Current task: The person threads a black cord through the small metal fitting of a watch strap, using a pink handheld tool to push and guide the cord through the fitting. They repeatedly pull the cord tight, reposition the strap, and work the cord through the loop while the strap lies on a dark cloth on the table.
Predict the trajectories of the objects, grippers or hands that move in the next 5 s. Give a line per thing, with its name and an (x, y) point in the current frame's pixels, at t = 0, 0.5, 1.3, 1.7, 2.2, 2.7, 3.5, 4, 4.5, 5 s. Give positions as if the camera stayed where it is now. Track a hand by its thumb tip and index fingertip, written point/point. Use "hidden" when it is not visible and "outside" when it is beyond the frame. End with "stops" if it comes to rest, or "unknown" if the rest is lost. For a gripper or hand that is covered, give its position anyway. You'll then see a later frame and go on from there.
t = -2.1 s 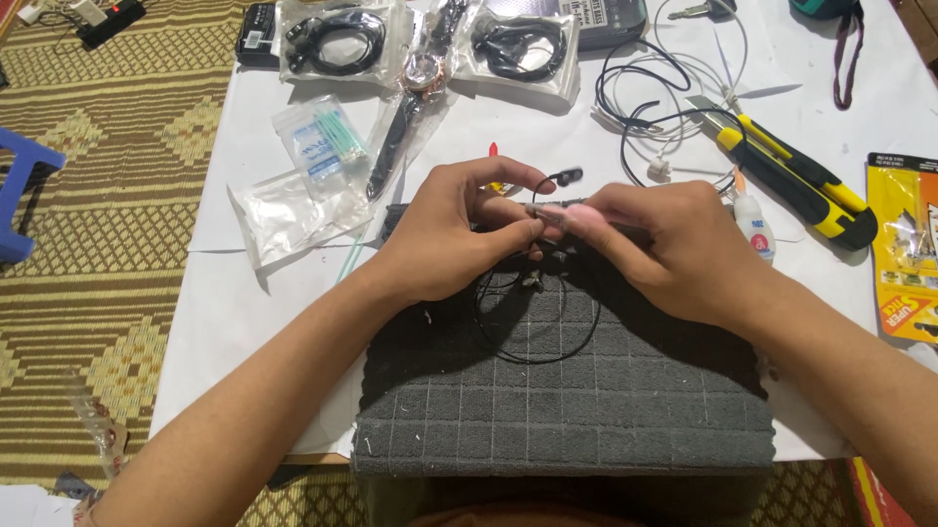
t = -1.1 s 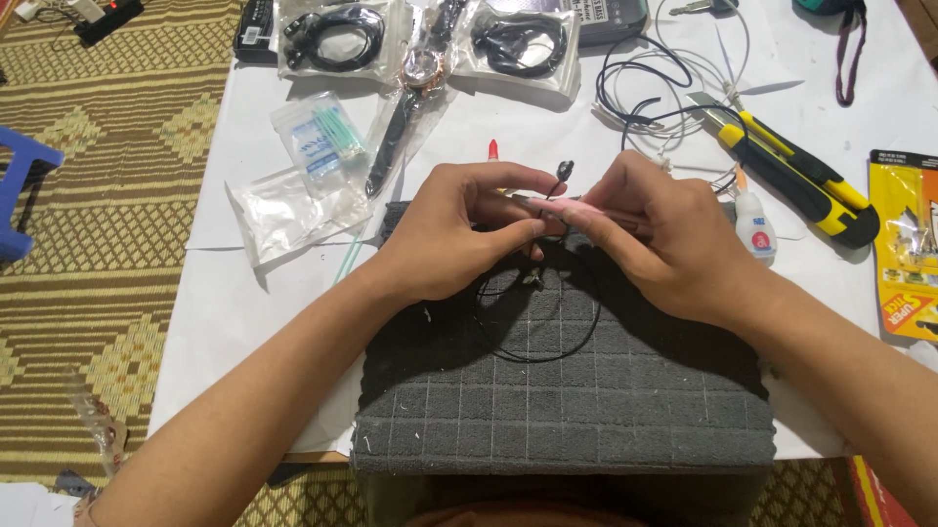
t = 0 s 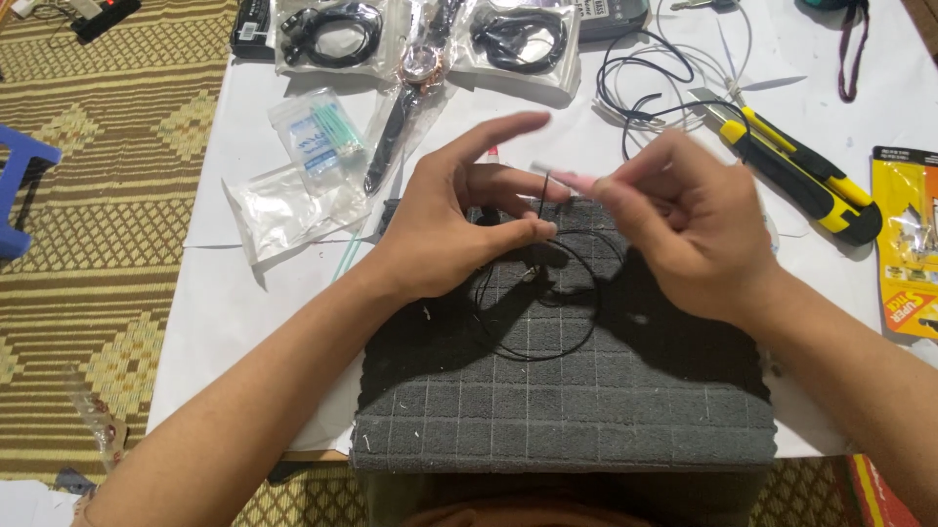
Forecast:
pink handheld tool: (592, 186) (583, 204) (573, 204) (573, 197) (593, 177) (601, 171) (566, 206) (572, 217) (574, 212) (624, 167)
black earphone cord: (536, 240) (538, 244) (540, 246) (543, 239) (552, 227) (556, 255) (545, 261) (548, 261) (546, 262) (540, 256)
left hand: (548, 242)/(551, 114) (548, 240)/(562, 163) (550, 245)/(560, 150) (551, 240)/(560, 140) (564, 254)/(589, 173) (562, 253)/(585, 176) (554, 257)/(568, 163) (549, 255)/(568, 163) (549, 261)/(568, 165) (549, 260)/(558, 147)
right hand: (600, 195)/(624, 201) (588, 211)/(599, 216) (579, 213)/(591, 223) (594, 200)/(589, 201) (579, 205)/(556, 191) (573, 195)/(561, 182) (575, 199)/(572, 226) (571, 219)/(568, 230) (574, 218)/(571, 221) (576, 199)/(602, 222)

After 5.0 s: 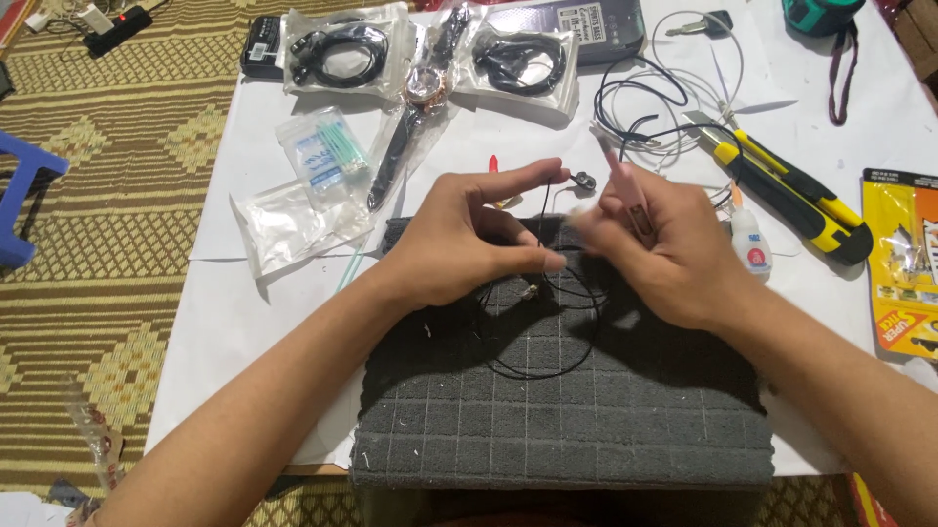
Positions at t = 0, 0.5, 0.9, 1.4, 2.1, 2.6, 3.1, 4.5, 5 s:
pink handheld tool: (626, 187) (637, 163) (644, 159) (566, 213) (573, 226) (565, 233) (569, 211) (656, 142) (651, 137)
black earphone cord: (544, 272) (558, 269) (559, 273) (526, 257) (535, 275) (532, 280) (535, 282) (565, 259) (565, 262)
left hand: (552, 276)/(562, 166) (564, 297)/(598, 206) (561, 275)/(593, 196) (544, 252)/(549, 153) (550, 272)/(561, 170) (548, 275)/(565, 174) (552, 281)/(570, 179) (588, 291)/(588, 142) (567, 258)/(580, 226)
right hand: (579, 217)/(604, 239) (571, 239)/(595, 201) (566, 216)/(608, 200) (576, 219)/(579, 238) (564, 243)/(560, 249) (573, 240)/(561, 243) (570, 225)/(563, 207) (570, 215)/(601, 203) (605, 166)/(614, 183)

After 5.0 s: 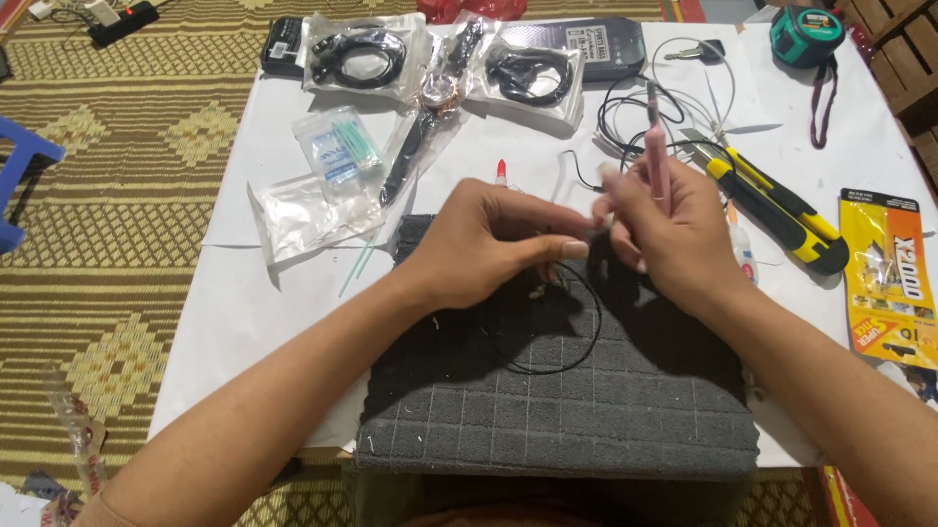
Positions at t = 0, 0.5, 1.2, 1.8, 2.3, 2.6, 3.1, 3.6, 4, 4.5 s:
pink handheld tool: (657, 151) (579, 221) (578, 213) (581, 229) (590, 230) (588, 236) (602, 205) (581, 232) (575, 217) (603, 126)
black earphone cord: (572, 263) (541, 279) (556, 252) (548, 264) (546, 271) (546, 269) (548, 266) (543, 271) (548, 269) (572, 224)
left hand: (575, 259)/(588, 229) (565, 284)/(574, 176) (567, 242)/(570, 170) (560, 256)/(571, 168) (555, 269)/(576, 177) (553, 268)/(570, 171) (554, 266)/(574, 152) (557, 262)/(562, 123) (556, 268)/(557, 111) (567, 247)/(543, 103)
right hand: (613, 175)/(620, 192) (584, 209)/(586, 252) (582, 221)/(580, 224) (573, 243)/(579, 223) (581, 246)/(585, 235) (580, 254)/(588, 246) (581, 233)/(576, 227) (565, 254)/(549, 246) (562, 246)/(545, 222) (568, 145)/(564, 152)

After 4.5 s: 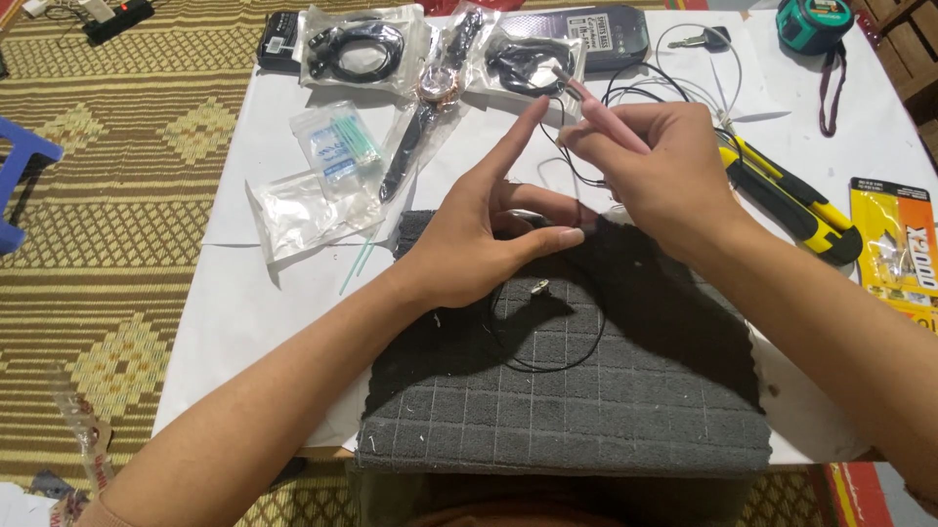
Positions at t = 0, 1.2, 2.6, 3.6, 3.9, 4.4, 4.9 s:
pink handheld tool: (605, 119) (606, 210) (586, 206) (589, 208) (593, 214) (587, 213) (588, 207)
black earphone cord: (575, 220) (550, 254) (556, 248) (557, 252) (555, 257) stops
left hand: (570, 244)/(544, 95) (558, 245)/(566, 157) (559, 247)/(574, 161) stops
right hand: (569, 138)/(565, 146) (597, 216)/(605, 199) (596, 221)/(582, 202) (598, 225)/(585, 206) (600, 230)/(585, 210) (597, 228)/(588, 209) (596, 219)/(580, 202)

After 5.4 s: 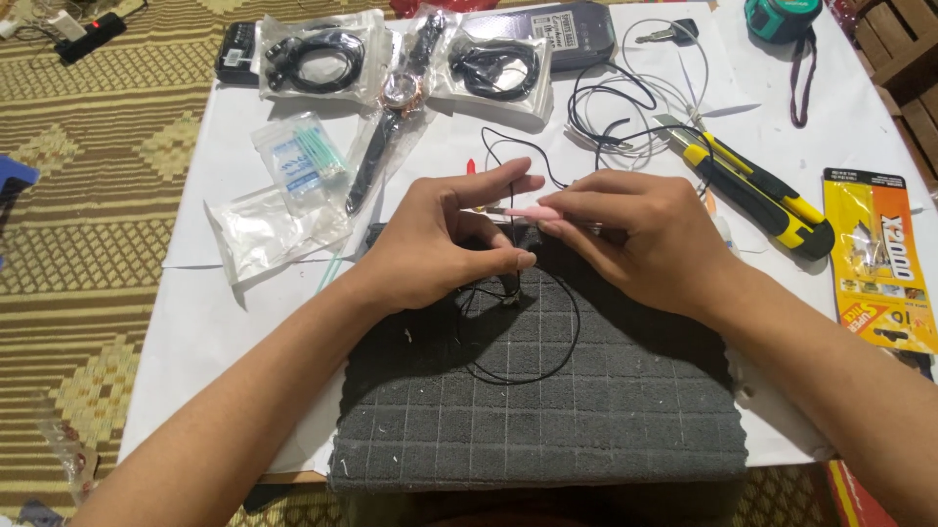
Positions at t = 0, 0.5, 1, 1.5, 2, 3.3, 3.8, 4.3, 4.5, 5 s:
pink handheld tool: (545, 214) (520, 203) (519, 216) (555, 222) (556, 214) (541, 208) (542, 226) stops
black earphone cord: (517, 269) (518, 266) (517, 267) (511, 255) (517, 247) (510, 258) (511, 261) stops
left hand: (522, 269)/(533, 163) (526, 262)/(535, 164) (524, 263)/(540, 163) (521, 231)/(538, 168) (521, 238)/(532, 167) (525, 257)/(532, 172) (526, 260)/(533, 173) (526, 262)/(535, 176) (527, 268)/(535, 172) (527, 270)/(538, 166)
right hand: (552, 226)/(542, 212) (549, 231)/(515, 202) (540, 241)/(515, 204) (543, 238)/(518, 204) (549, 228)/(520, 196) (551, 213)/(531, 201) (542, 239)/(529, 227) (544, 238)/(535, 232) (544, 238)/(538, 236) (541, 239)/(527, 202)

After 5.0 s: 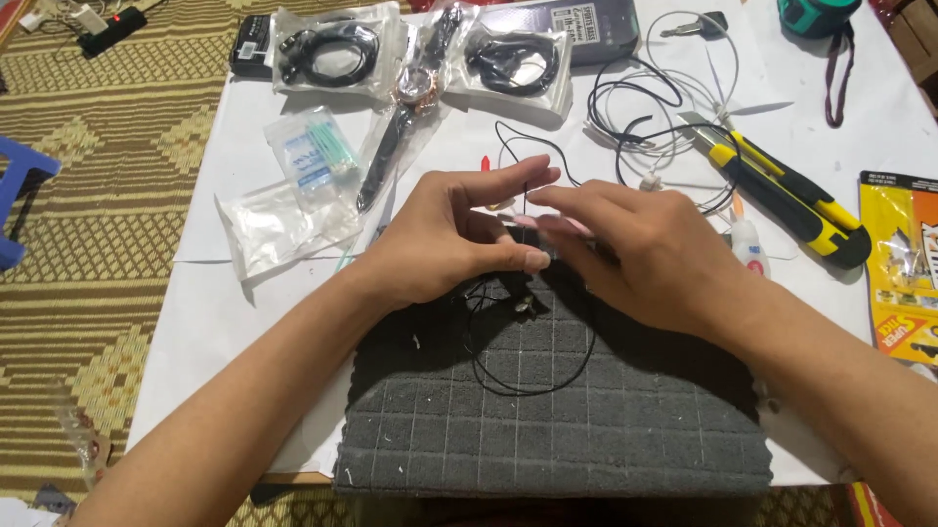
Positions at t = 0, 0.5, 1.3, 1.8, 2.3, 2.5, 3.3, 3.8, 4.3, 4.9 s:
pink handheld tool: (551, 225) (551, 221) (624, 153) (572, 199) (571, 201) (577, 208) (572, 215) (577, 214) (558, 231) (566, 222)
black earphone cord: (525, 269) (530, 273) (498, 255) (512, 229) (509, 216) (515, 213) (530, 238) (536, 245) (521, 218) (522, 225)
left hand: (538, 272)/(551, 164) (540, 276)/(559, 155) (540, 257)/(561, 173) (501, 228)/(546, 141) (505, 209)/(539, 127) (517, 228)/(538, 128) (526, 255)/(556, 185) (542, 276)/(550, 180) (542, 280)/(545, 172) (535, 243)/(553, 177)
right hand: (553, 240)/(539, 201) (548, 240)/(530, 210) (611, 143)/(626, 119) (578, 207)/(563, 210) (572, 210)/(552, 193) (564, 216)/(542, 200) (563, 226)/(540, 188) (562, 215)/(585, 178) (550, 241)/(552, 226) (550, 229)/(553, 218)

